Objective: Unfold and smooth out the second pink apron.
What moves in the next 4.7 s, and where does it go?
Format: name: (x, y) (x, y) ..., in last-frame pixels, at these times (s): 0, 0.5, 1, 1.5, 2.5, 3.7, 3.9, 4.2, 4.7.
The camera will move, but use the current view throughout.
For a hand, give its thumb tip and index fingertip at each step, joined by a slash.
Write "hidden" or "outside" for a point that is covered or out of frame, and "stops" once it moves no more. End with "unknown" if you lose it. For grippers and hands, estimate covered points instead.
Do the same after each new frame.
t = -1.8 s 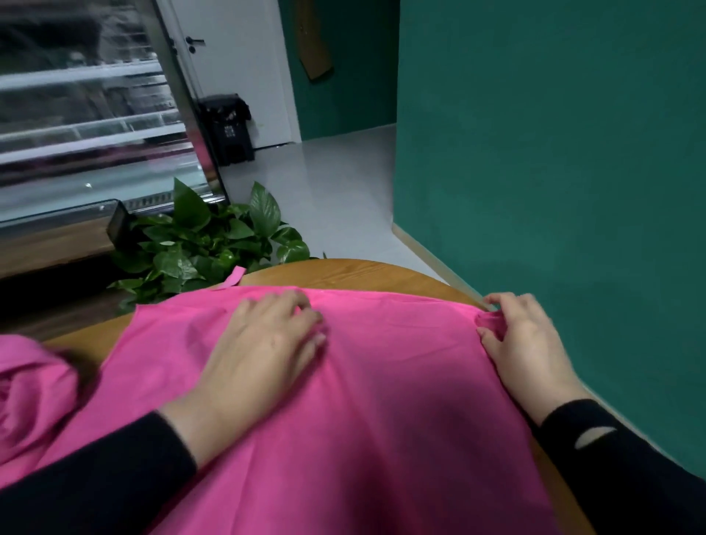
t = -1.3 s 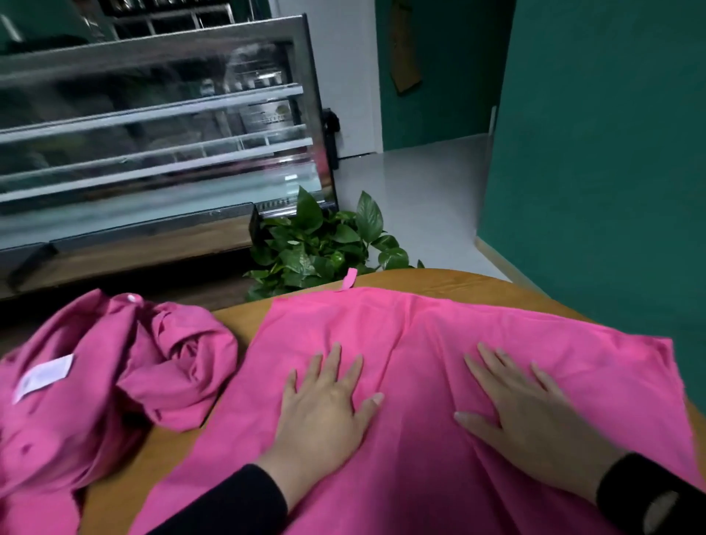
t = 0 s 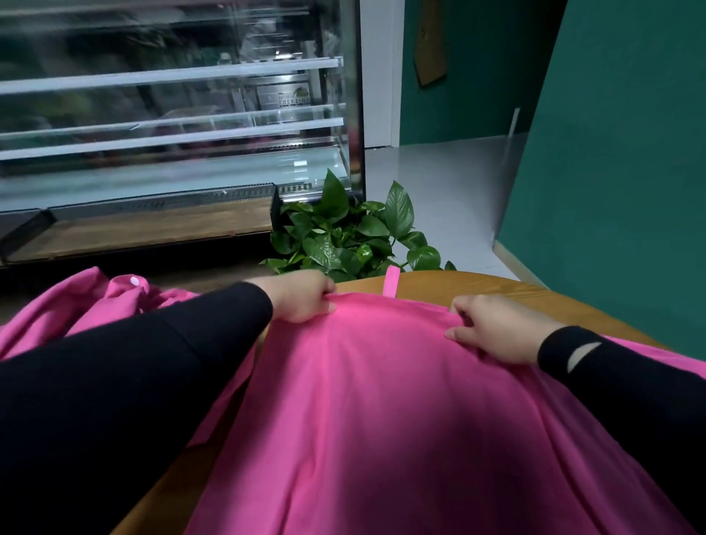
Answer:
pink apron: (425, 447) (444, 450) (477, 455) (499, 452) (478, 428) (483, 513) (479, 506) outside outside
left hand: (336, 303)/(329, 303) (404, 350)/(397, 340) (421, 374)/(417, 330) (393, 481)/(376, 414) (255, 288)/(260, 289) outside/(322, 473) (310, 521)/(290, 450) outside outside
right hand: (443, 329)/(467, 329) (458, 311)/(474, 310) (460, 423)/(439, 362) (459, 399)/(449, 348) (396, 455)/(402, 416) (611, 477)/(608, 411) outside/(620, 447) outside outside

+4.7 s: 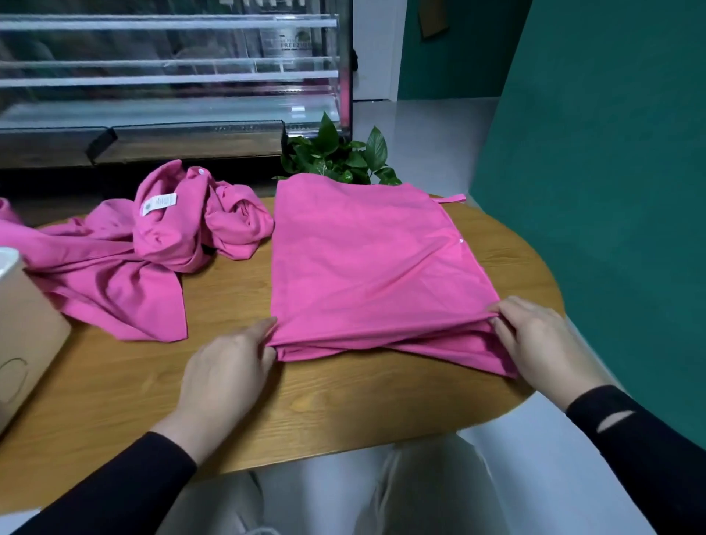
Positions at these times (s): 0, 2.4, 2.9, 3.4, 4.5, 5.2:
pink apron: (375, 270) (343, 25) (356, 255) (351, 240) (345, 283) (351, 281)
left hand: (268, 344)/(274, 315) outside (173, 246)/(196, 233) (235, 176)/(224, 186) (235, 394)/(237, 351) (261, 344)/(264, 336)
right hand: (492, 323)/(486, 323) outside (529, 210)/(509, 213) (479, 167)/(472, 186) (484, 371)/(470, 373) (496, 279)/(486, 290)

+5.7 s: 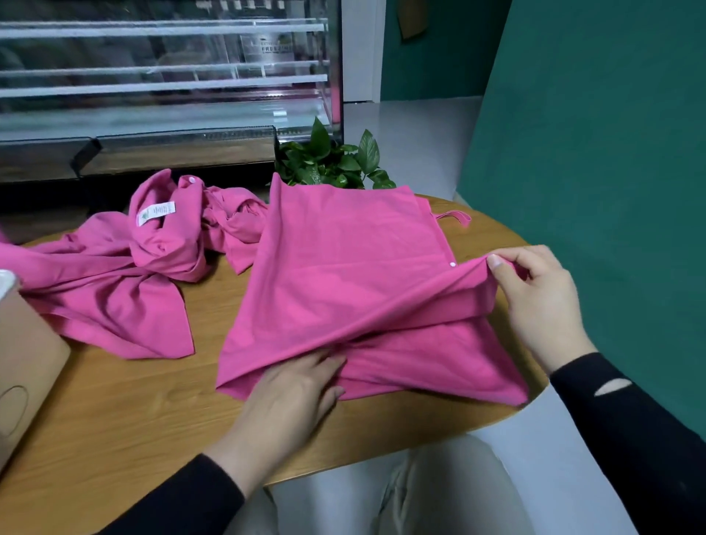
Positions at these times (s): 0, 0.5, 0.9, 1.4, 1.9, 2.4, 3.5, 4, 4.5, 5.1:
pink apron: (364, 292) (364, 289) (363, 294) (359, 303) (359, 298) (362, 306) (379, 304) (376, 311) (374, 318) (366, 324)
left hand: (345, 393)/(345, 359) (366, 377)/(340, 387) (302, 392)/(285, 379) (264, 378)/(253, 363) (323, 338)/(318, 335) (337, 399)/(332, 381) (459, 379)/(459, 371) (304, 426)/(293, 413) (257, 406)/(252, 363) (220, 430)/(234, 425)
right hand: (492, 257)/(484, 261) (445, 306)/(467, 306) (400, 391)/(414, 391) (413, 384)/(435, 380) (441, 308)/(435, 293) (527, 352)/(516, 348) (531, 378)/(542, 407) (519, 351)/(508, 368) (497, 371)/(516, 335) (497, 455)/(512, 455)

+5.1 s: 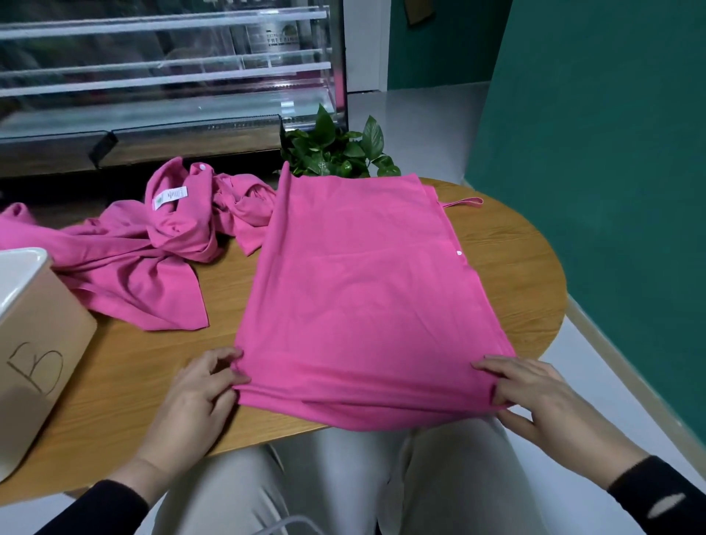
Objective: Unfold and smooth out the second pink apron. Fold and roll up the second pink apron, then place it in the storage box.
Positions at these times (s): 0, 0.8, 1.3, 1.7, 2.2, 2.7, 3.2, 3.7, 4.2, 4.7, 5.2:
pink apron: (366, 296) (363, 303) (373, 325) (371, 300) (354, 297) (358, 296) (365, 300) (362, 299) (368, 279) (375, 286) (358, 322)
left hand: (233, 390)/(246, 388) (245, 388)/(251, 388) (206, 324)/(204, 355) (263, 173)/(256, 170) (296, 277)/(294, 254) (293, 259)/(290, 243) (286, 267)/(280, 254) (293, 239)/(287, 238) (325, 286)/(330, 269) (261, 358)/(281, 326) (242, 327)/(235, 340)
right hand: (491, 416)/(504, 414) (489, 406)/(481, 382) (544, 293)/(508, 299) (459, 206)/(479, 217) (379, 277)/(391, 254) (395, 272)/(400, 246) (407, 270)/(410, 247) (408, 238)/(423, 223) (393, 267)/(386, 255) (488, 360)/(466, 309) (509, 321)/(528, 328)

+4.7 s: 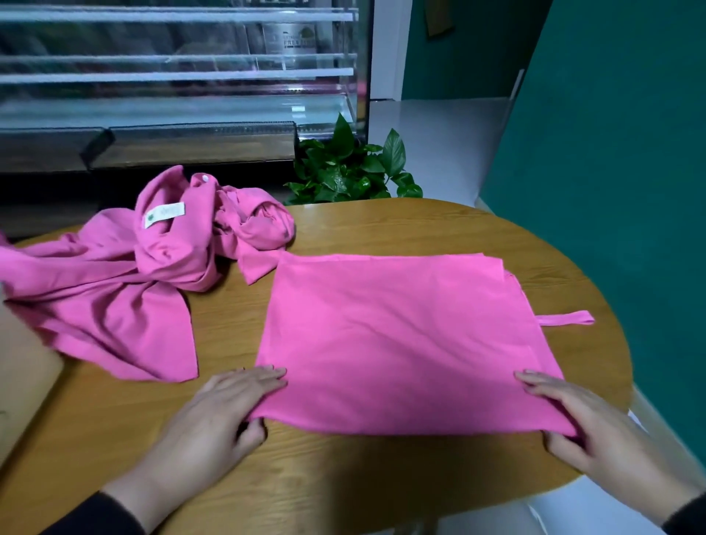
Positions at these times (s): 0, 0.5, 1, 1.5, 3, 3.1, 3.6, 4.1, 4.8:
pink apron: (403, 342) (388, 405) (387, 363) (394, 368) (396, 187) (391, 243) (379, 365) (366, 350) (375, 366)
left hand: (259, 429)/(286, 384) (237, 408)/(228, 420) (251, 317)/(247, 343) (289, 339)/(284, 323) (263, 203)/(264, 185) (266, 289)/(264, 269) (312, 367)/(316, 341) (276, 380)/(296, 345) (337, 496)/(345, 438)
right hand: (541, 447)/(517, 382) (581, 411)/(614, 432) (490, 305)/(502, 332) (488, 300)/(501, 287) (535, 220)/(529, 205) (514, 282)/(505, 271) (418, 382)/(425, 332) (411, 345)/(403, 314) (395, 415)/(372, 372)

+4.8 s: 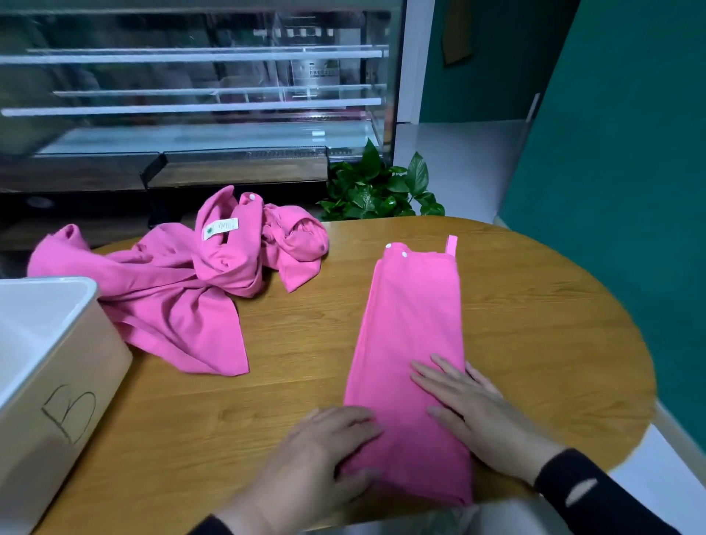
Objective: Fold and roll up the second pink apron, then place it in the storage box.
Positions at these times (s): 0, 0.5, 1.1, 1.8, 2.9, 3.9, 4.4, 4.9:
pink apron: (411, 364) (411, 367) (382, 352) (391, 345) (388, 344) (388, 341) (386, 337) (387, 357)
left hand: (380, 478)/(384, 427) (372, 467)/(374, 438) (381, 469)/(395, 430) (379, 422)/(362, 435) (385, 433)/(387, 410) (362, 391)/(361, 380) (379, 409)/(374, 374) (382, 434)/(370, 392)
right hand: (431, 407)/(407, 371) (438, 504)/(424, 438) (463, 446)/(434, 417) (431, 417)/(444, 435) (418, 443)/(416, 407) (434, 388)/(425, 389) (417, 408)/(421, 375) (422, 424)/(412, 391)

